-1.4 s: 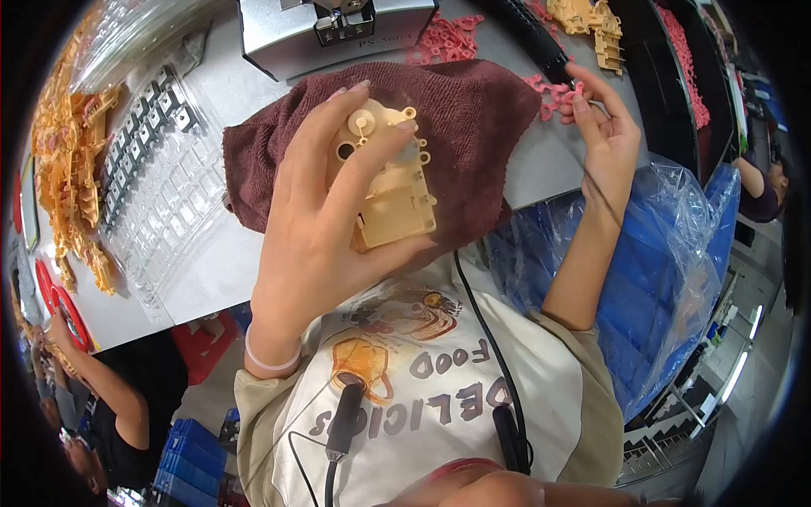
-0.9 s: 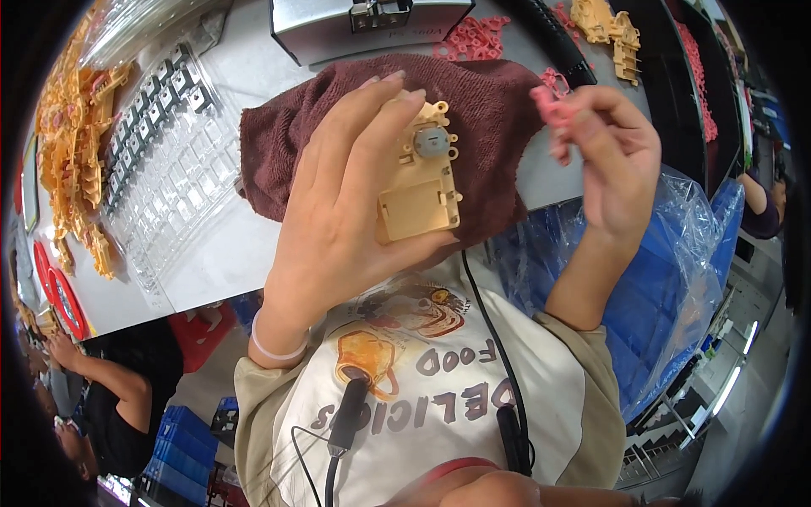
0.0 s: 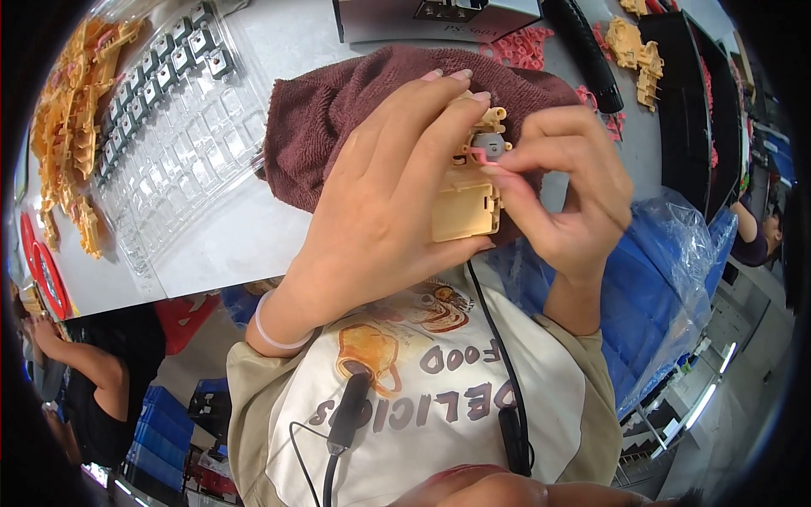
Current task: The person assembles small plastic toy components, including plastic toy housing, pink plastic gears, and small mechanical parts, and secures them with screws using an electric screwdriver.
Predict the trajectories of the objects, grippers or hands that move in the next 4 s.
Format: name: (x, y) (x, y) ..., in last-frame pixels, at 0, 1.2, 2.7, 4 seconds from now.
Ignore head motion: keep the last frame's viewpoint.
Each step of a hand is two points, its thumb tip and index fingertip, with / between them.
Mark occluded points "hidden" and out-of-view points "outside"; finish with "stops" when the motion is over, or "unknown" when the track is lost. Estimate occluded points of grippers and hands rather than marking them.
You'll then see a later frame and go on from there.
yellow plastic toy housing: (464, 184) (472, 189) (504, 159) (494, 178)
pink plastic ring gear: (483, 157) (487, 140) (512, 160) (509, 153)
black electric screwdriver: (585, 53) (585, 53) outside (691, 24)
left hand: (470, 219)/(488, 98) (473, 225)/(497, 100) (495, 166)/(509, 143) (495, 161)/(498, 134)
right hand: (494, 166)/(509, 154) (469, 161)/(492, 132) unknown

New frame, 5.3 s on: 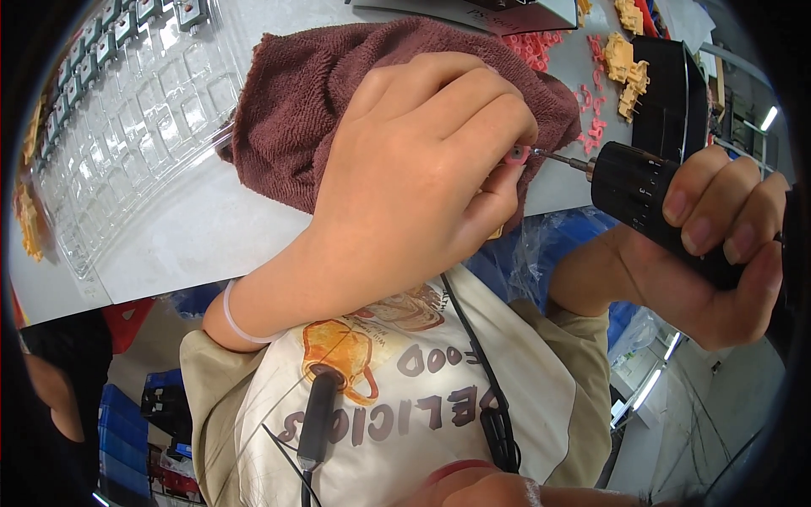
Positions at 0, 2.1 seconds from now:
yellow plastic toy housing: (495, 190) (489, 163)
pink plastic ring gear: (517, 155) (489, 153)
left hand: (494, 161)/(520, 135) (465, 218)/(529, 135)

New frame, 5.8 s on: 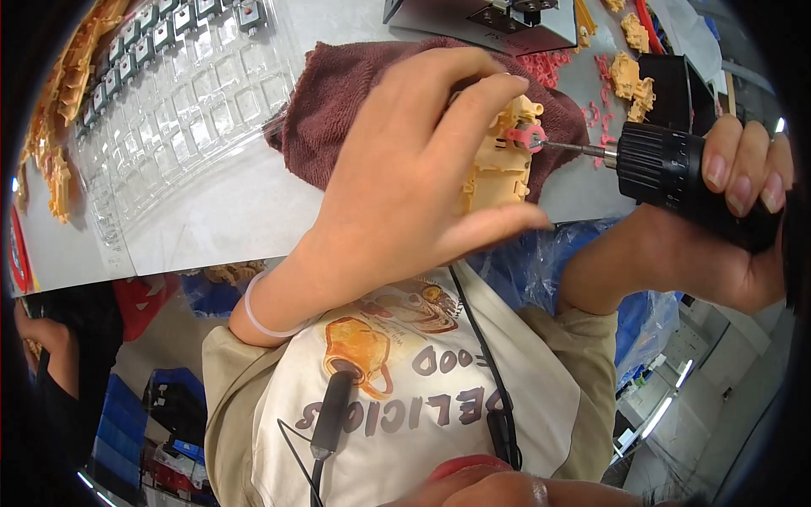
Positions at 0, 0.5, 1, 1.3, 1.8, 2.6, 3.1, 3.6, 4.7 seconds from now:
yellow plastic toy housing: (499, 158) (504, 169) (504, 176) (501, 175) (503, 175) (196, 340) hidden hidden hidden
black electric screwdriver: hidden (671, 169) (664, 182) (663, 182) (652, 162) (713, 230) (711, 207) outside hidden
small gray mechanical part: hidden hidden hidden hidden hidden hidden hidden (235, 29) (218, 98)
left hand: (508, 204)/(521, 89) (500, 211)/(525, 91) (504, 206)/(527, 97) (504, 199)/(525, 95) (505, 205)/(528, 97) (243, 360)/(187, 292) (276, 26)/outside (251, 35)/(239, 24) (225, 116)/(220, 79)

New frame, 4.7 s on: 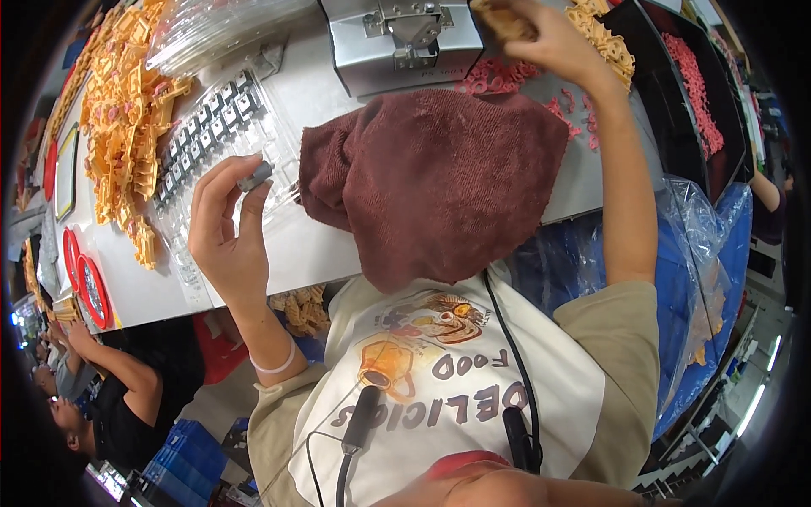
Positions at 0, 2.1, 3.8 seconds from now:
yellow plastic toy housing: (504, 22) (438, 179) (443, 188)
small gray mechanical part: (256, 175) (453, 153) (457, 144)
pink plastic ring gear: hidden (566, 52) (458, 144)
left hand: (264, 185)/(253, 163) (452, 229)/(458, 133) (447, 167)/(460, 121)
right hand: (512, 44)/(497, 2) (558, 62)/(549, 42) (532, 20)/outside

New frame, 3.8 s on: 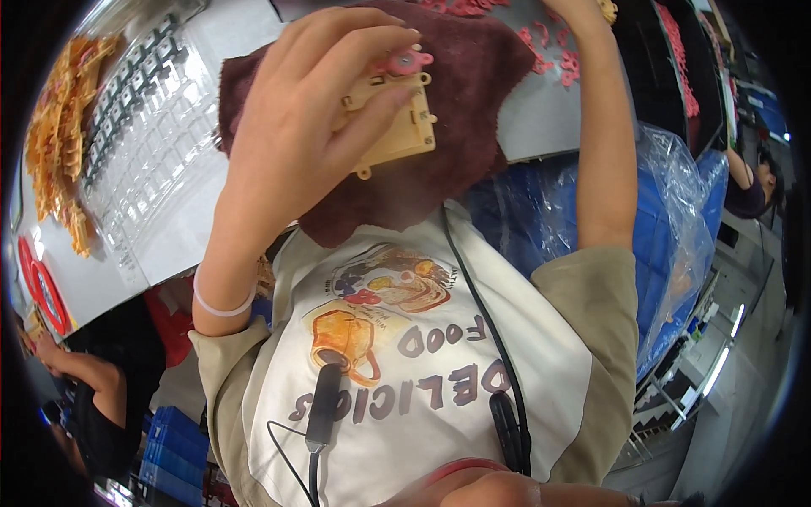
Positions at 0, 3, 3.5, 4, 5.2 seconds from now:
black electric screwdriver: hidden hidden hidden outside (553, 38)
yellow plastic toy housing: (387, 117) (417, 77) (414, 87) (420, 101) (421, 110)
small gray mechanical part: (404, 61) hidden (433, 76) stops
pink plastic ring gear: (405, 61) (442, 73) (436, 74) stops
left hand: (392, 90)/(409, 34) (424, 93)/(430, 59) (422, 93)/(427, 59) (424, 87)/(426, 60) (419, 87)/(420, 60)

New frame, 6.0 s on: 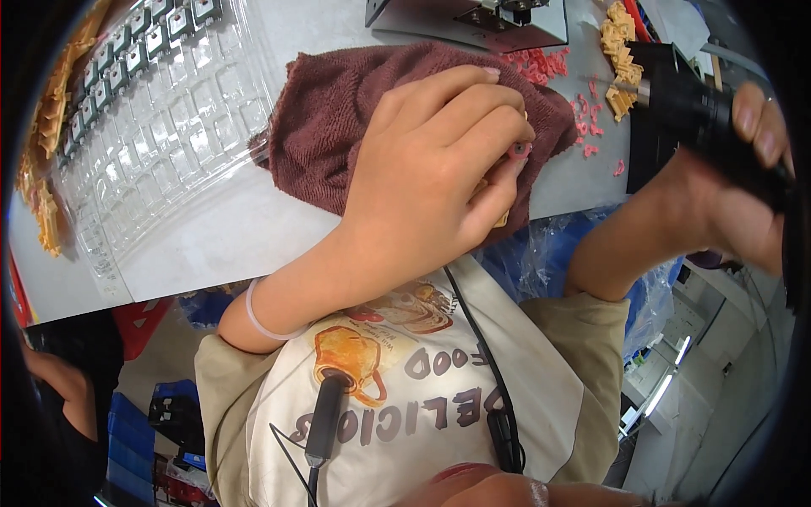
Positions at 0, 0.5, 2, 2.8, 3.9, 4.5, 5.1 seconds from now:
black electric screwdriver: (716, 129) (640, 4) (668, 169) (646, 189) (710, 247) (710, 215) (683, 61)
yellow plastic toy housing: (502, 177) hidden hidden hidden (509, 117) hidden hidden
left hand: (505, 156)/(515, 137) (500, 160)/(516, 145) (507, 156)/(518, 131) (500, 152)/(520, 125) (495, 189)/(505, 142) (150, 357)/(117, 305) (201, 32)/outside
right hand: (771, 194)/(751, 188) (732, 52)/(712, 49) (777, 250)/(761, 219) (764, 281)/(746, 247) (766, 305)/(748, 283) (758, 242)/(756, 222) (663, 27)/(673, 22)

